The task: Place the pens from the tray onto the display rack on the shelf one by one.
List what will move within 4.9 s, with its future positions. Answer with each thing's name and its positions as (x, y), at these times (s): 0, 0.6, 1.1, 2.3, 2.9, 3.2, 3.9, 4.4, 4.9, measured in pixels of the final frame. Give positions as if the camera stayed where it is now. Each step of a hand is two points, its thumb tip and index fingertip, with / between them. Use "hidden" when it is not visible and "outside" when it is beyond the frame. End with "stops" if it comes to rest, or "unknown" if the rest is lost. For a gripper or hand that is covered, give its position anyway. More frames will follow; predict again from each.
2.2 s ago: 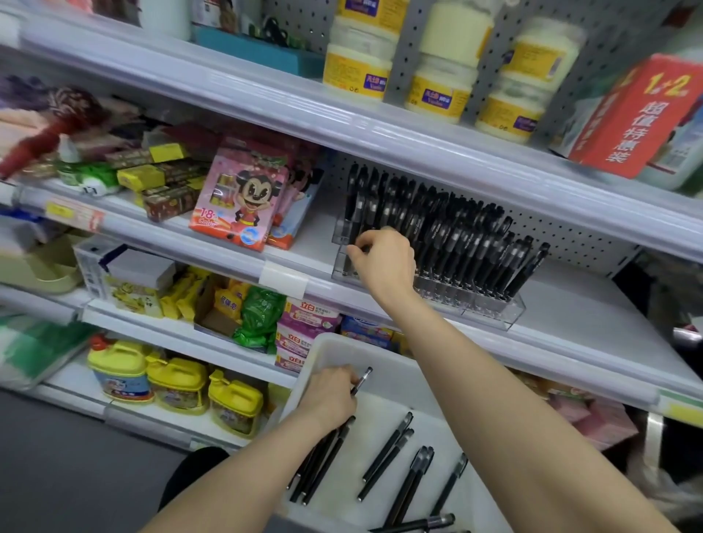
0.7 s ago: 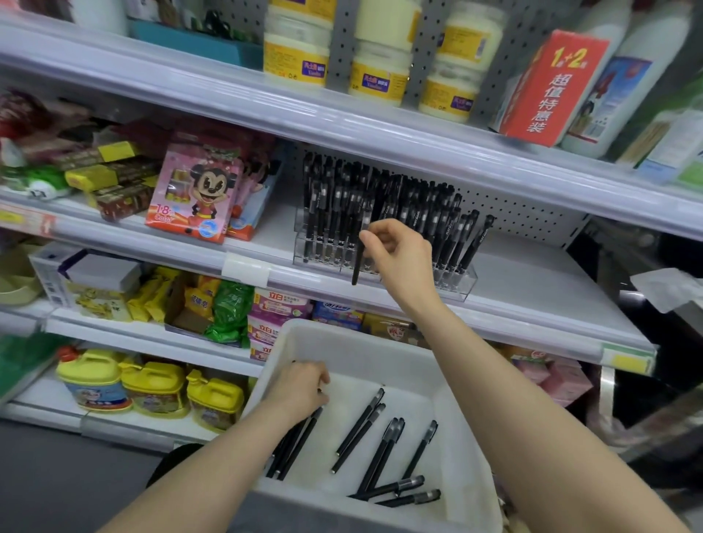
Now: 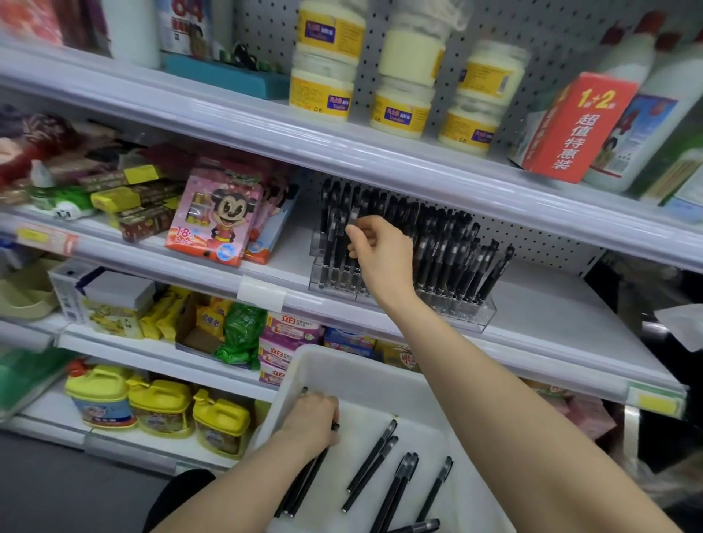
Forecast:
black pen: (313, 470) (326, 436) (354, 341) (368, 245) (357, 255) hidden hidden hidden hidden
black pen: hidden hidden (313, 469) hidden hidden (322, 443) (382, 363) (390, 360) (397, 266)
left hand: (333, 429)/(335, 415) (346, 413)/(347, 402) (346, 308)/(342, 296) (326, 427)/(336, 419) (328, 425)/(337, 418) (339, 412)/(346, 400) (369, 323)/(373, 307) (337, 419)/(340, 396) (313, 419)/(324, 413)
right hand: (351, 224)/(353, 223) (341, 233)/(342, 239) (366, 303)/(363, 299) (365, 234)/(365, 225) (355, 249)/(355, 260) (359, 271)/(356, 265) (370, 345)/(372, 342) (380, 340)/(383, 340) (391, 246)/(391, 243)

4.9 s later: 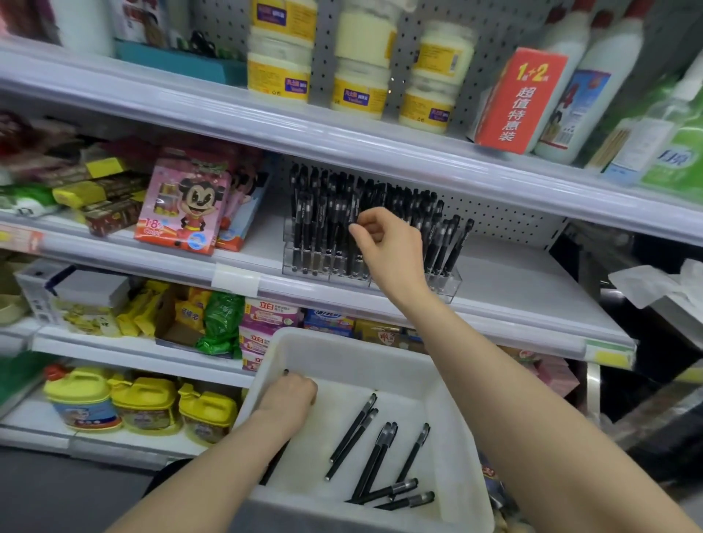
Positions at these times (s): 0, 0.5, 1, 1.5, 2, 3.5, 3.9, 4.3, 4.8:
black pen: (353, 234) (331, 222) (329, 228) hidden hidden hidden hidden hidden hidden
black pen: hidden hidden hidden (319, 382) (345, 309) (343, 235) hidden hidden hidden
black pen: hidden hidden hidden (284, 426) (284, 426) hidden hidden (317, 369) (348, 305)
left hand: (295, 398)/(306, 392) (302, 399)/(310, 391) (307, 399)/(311, 391) (331, 334)/(334, 326) (345, 268)/(345, 260) (290, 388)/(300, 380) (297, 389)/(309, 381) (326, 342)/(325, 323) (340, 278)/(338, 267)
right hand: (355, 223)/(356, 221) (334, 214)/(337, 212) (332, 227)/(334, 229) (352, 276)/(347, 277) (339, 305)/(345, 307) (343, 231)/(342, 232) (345, 243)/(344, 242) (361, 270)/(355, 268) (344, 310)/(348, 305)

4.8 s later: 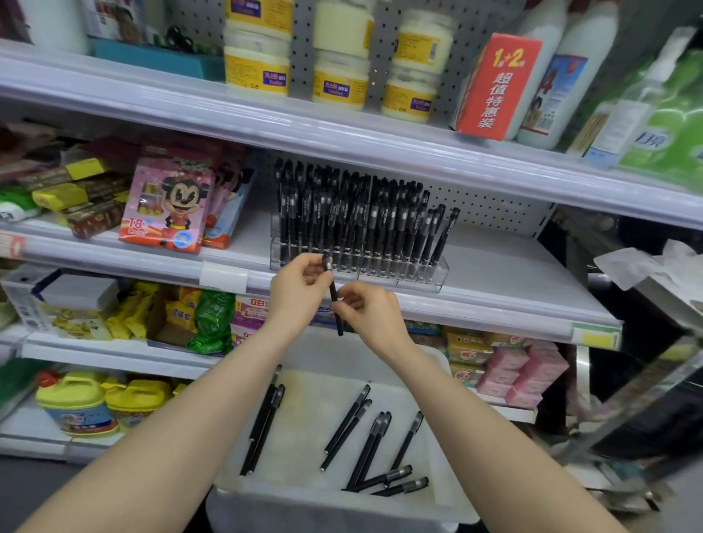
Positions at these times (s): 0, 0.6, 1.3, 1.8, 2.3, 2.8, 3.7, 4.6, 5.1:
black pen: (334, 297) (343, 292) (354, 215) (337, 219) (339, 232) hidden hidden hidden hidden
black pen: (267, 429) hidden hidden hidden hidden (303, 382) (340, 306) (360, 217) (353, 231)
left hand: (327, 272)/(326, 261) (294, 368)/(301, 355) (280, 386)/(293, 375) (284, 386)/(298, 377) (285, 386)/(297, 376) (319, 347)/(317, 335) (322, 280)/(327, 274) (283, 391)/(294, 379) (285, 393)/(300, 381)
right hand: (333, 303)/(337, 298) (345, 297)/(346, 296) (358, 221)/(358, 217) (340, 218)/(341, 216) (339, 239)/(340, 246) (353, 244)/(348, 243) (337, 305)/(339, 309) (357, 213)/(359, 213) (349, 234)/(352, 238)

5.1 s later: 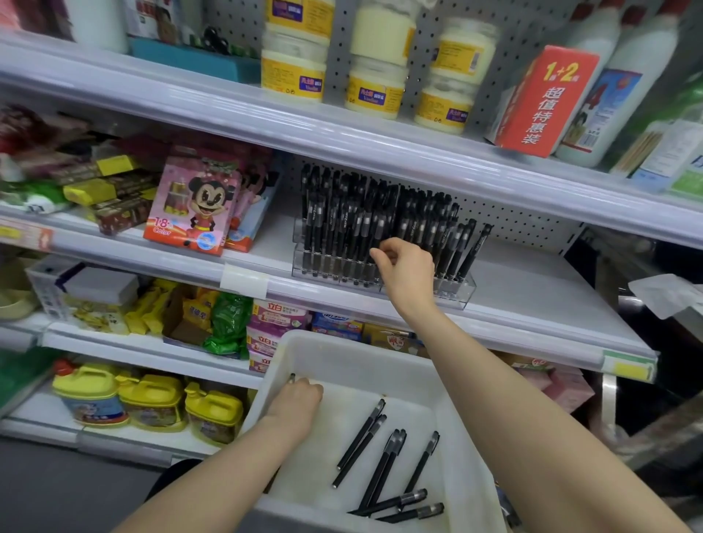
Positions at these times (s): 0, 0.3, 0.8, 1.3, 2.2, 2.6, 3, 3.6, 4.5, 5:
black pen: hidden hidden (345, 361) (365, 325) (429, 228) (403, 238) (393, 245) hidden hidden hidden
black pen: (280, 419) (280, 419) (280, 419) (280, 419) hidden hidden hidden (317, 404) (394, 297) (424, 243)
left hand: (298, 402)/(314, 391) (309, 395)/(323, 388) (344, 317)/(353, 304) (348, 285)/(349, 267) (302, 391)/(316, 373) (303, 394)/(314, 380) (312, 405)/(327, 381) (322, 376)/(337, 358) (370, 300)/(374, 284) (365, 425)/(360, 402)
right hand: (375, 246)/(378, 249) (376, 249)/(378, 250) (372, 302)/(370, 304) (356, 324)/(360, 328) (416, 231)/(416, 228) (394, 235)/(395, 237) (388, 244)/(390, 249) (396, 261)/(393, 261) (386, 301)/(386, 302) (411, 248)/(414, 247)

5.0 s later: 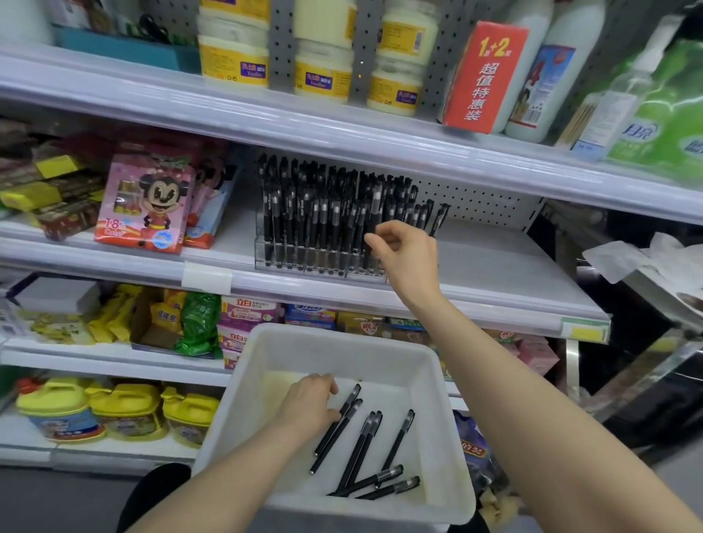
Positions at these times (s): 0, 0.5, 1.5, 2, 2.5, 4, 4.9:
black pen: (338, 419) (337, 417) (336, 322) (345, 314) (387, 252) hidden hidden
black pen: (336, 436) (336, 436) (336, 436) (336, 436) (336, 436) (329, 331) (384, 276)
left hand: (340, 410)/(335, 389) (335, 413)/(338, 391) (333, 323)/(340, 319) (344, 315)/(347, 302) (358, 420)/(350, 404) (332, 324)/(335, 311) (357, 371)/(357, 358)
right hand: (369, 231)/(373, 230) (360, 227)/(363, 229) (361, 286)/(359, 289) (354, 291)/(356, 304) (396, 229)/(400, 238) (372, 258)/(371, 263) (394, 248)/(396, 252)

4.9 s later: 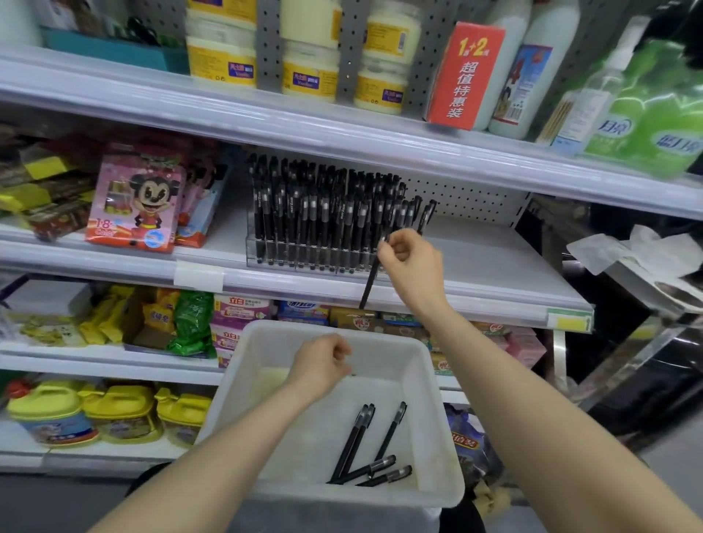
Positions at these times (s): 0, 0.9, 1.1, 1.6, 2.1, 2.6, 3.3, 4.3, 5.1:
black pen: (373, 270) (386, 216) (384, 220) hidden hidden hidden hidden hidden hidden
black pen: (349, 442) (348, 441) (336, 427) (328, 377) (339, 314) (386, 257) (405, 225) hidden hidden
black pen: (357, 442) (357, 442) (357, 442) (357, 442) (357, 442) (357, 442) (330, 390) (345, 286) (401, 254)
left hand: (349, 364)/(349, 352) (356, 417)/(351, 408) (342, 412)/(349, 403) (339, 359)/(340, 352) (346, 305)/(344, 293) (370, 417)/(363, 399) (331, 380)/(341, 376) (350, 282)/(352, 269) (377, 373)/(375, 364)
right hand: (382, 243)/(384, 247) (380, 207)/(382, 206) (379, 215)/(380, 215) (368, 269)/(368, 267) (346, 288)/(350, 292) (397, 230)/(398, 229) (409, 206)/(409, 204) (370, 253)/(366, 257) (414, 229)/(414, 238)

